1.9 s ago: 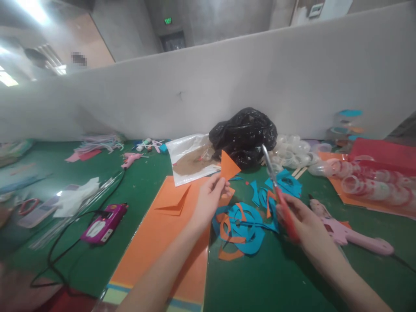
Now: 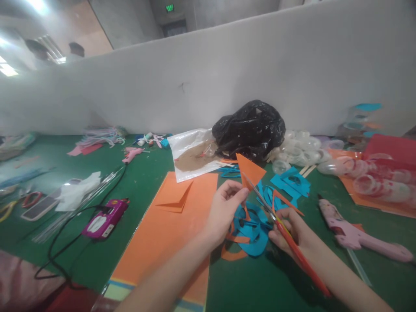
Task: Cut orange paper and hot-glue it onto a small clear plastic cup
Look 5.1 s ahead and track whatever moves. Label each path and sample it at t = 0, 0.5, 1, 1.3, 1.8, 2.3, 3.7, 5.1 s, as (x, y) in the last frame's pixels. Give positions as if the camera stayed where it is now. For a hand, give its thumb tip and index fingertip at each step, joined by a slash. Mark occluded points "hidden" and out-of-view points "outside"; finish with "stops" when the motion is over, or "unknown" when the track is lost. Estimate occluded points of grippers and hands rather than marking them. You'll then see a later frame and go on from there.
scissors with red and yellow handles: (278, 224) (277, 224) (275, 225) (275, 224) (275, 224) (275, 223) (278, 222) (291, 208)
small orange paper piece: (250, 172) (250, 172) (250, 172) (247, 170) (248, 173) (251, 175) (266, 188) (251, 194)
left hand: (248, 188)/(243, 192) (248, 187)/(243, 193) (249, 188)/(242, 194) (249, 188)/(243, 195) (252, 191)/(245, 199) (258, 193)/(246, 201) (267, 207)/(256, 214) (243, 191)/(242, 179)
right hand: (264, 227)/(275, 225) (267, 228)/(273, 225) (264, 230)/(274, 229) (266, 229)/(276, 231) (267, 227)/(271, 227) (268, 230)/(268, 225) (273, 233)/(272, 225) (274, 208)/(290, 217)

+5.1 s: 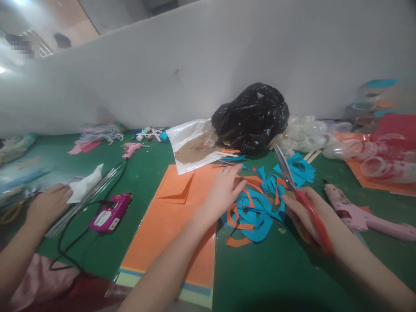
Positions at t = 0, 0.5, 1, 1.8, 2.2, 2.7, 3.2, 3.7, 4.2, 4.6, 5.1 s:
scissors with red and yellow handles: (296, 194) (286, 193) (277, 193) (287, 190) stops
small orange paper piece: (254, 183) (252, 180) (251, 180) (268, 192) (264, 192) (265, 197) (265, 193) (267, 193) (275, 192) (277, 197) (271, 200)
left hand: (245, 180)/(244, 168) (247, 178)/(249, 180) (246, 175)/(247, 174) (265, 188)/(259, 183) (266, 190)/(259, 181) (270, 193)/(263, 185) (275, 197)/(263, 180) (274, 198)/(263, 177) (266, 189)/(263, 179) (262, 193)/(263, 181) (265, 182)/(253, 165)
right hand: (279, 194)/(295, 203) (281, 198)/(297, 199) (281, 200)/(279, 198) (267, 209)/(270, 185) (272, 206)/(266, 186) (268, 209)/(263, 189) (278, 201)/(267, 183) (273, 207)/(264, 185) (283, 194)/(266, 195) (286, 188)/(269, 197) (275, 202)/(258, 196)

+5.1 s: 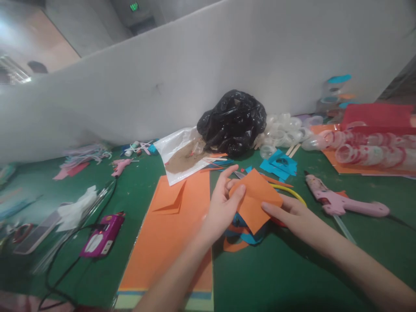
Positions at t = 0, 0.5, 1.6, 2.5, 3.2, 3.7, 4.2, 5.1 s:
small orange paper piece: (255, 199) (254, 201) (261, 192) (247, 230) (242, 237) stops
bunch of blue and orange paper scraps: (243, 234) (243, 234) (238, 201) (231, 182) (232, 181) (230, 171) (248, 167) (259, 173)
left hand: (248, 184)/(238, 168) (245, 181)/(237, 171) (233, 203)/(237, 189) (230, 176)/(231, 173) (227, 174)/(224, 170) (225, 170)/(235, 161) (246, 172)/(259, 162) (195, 187)/(200, 187)
right hand: (258, 201)/(246, 197) (262, 200)/(256, 214) (268, 185)/(282, 211) (249, 227)/(275, 251) (254, 212)/(264, 232) (254, 214)/(261, 233) (260, 212)/(262, 231) (264, 197)/(269, 216)

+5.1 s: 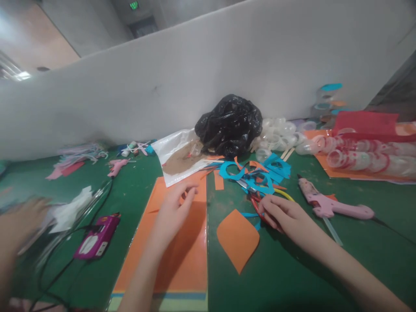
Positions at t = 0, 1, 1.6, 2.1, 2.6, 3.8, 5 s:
small clear plastic cup: hidden hidden (266, 149) (255, 140) (243, 198) (243, 207) (244, 194)
left hand: (192, 189)/(197, 190) (268, 154)/(262, 149) (271, 156)/(270, 149) (258, 140)/(261, 128) (247, 206)/(243, 179) (248, 214)/(246, 194) (244, 202)/(239, 187)
right hand: (258, 200)/(263, 218) (257, 207)/(257, 219) (256, 209)/(257, 223) (262, 204)/(259, 217) (256, 206)/(249, 194) (251, 204)/(244, 202) (338, 213)/(324, 192)

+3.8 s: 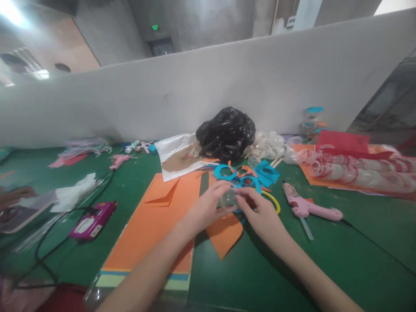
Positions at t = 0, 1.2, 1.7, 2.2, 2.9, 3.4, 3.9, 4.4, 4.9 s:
small clear plastic cup: (229, 200) (232, 190) (226, 186) (227, 184) (234, 189) stops
large pink hot glue gun: (302, 205) (300, 203) (309, 198) (297, 188) (286, 203) stops
left hand: (234, 208)/(233, 189) (231, 197)/(229, 183) (228, 194)/(224, 180) (229, 193)/(225, 179) (237, 198)/(233, 187) (235, 197)/(231, 183) stops
right hand: (236, 196)/(232, 196) (314, 214)/(304, 196) (311, 204)/(312, 190) (278, 195)/(276, 197) (269, 207)/(266, 209) (267, 211)/(263, 196) (268, 212)/(263, 201) (268, 211)/(263, 198) (268, 211)/(265, 194)

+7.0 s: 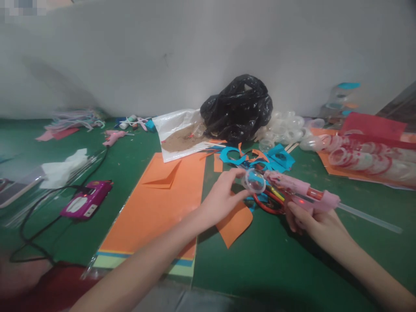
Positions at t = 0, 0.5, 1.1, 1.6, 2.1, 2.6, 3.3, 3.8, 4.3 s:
right hand: (283, 200)/(275, 180) (284, 200)/(275, 185) (286, 205)/(279, 207) (282, 210)/(284, 225) (281, 209)/(297, 238) (282, 209)/(285, 230) (281, 207)/(268, 196) (282, 206)/(269, 192) (282, 205)/(269, 190)

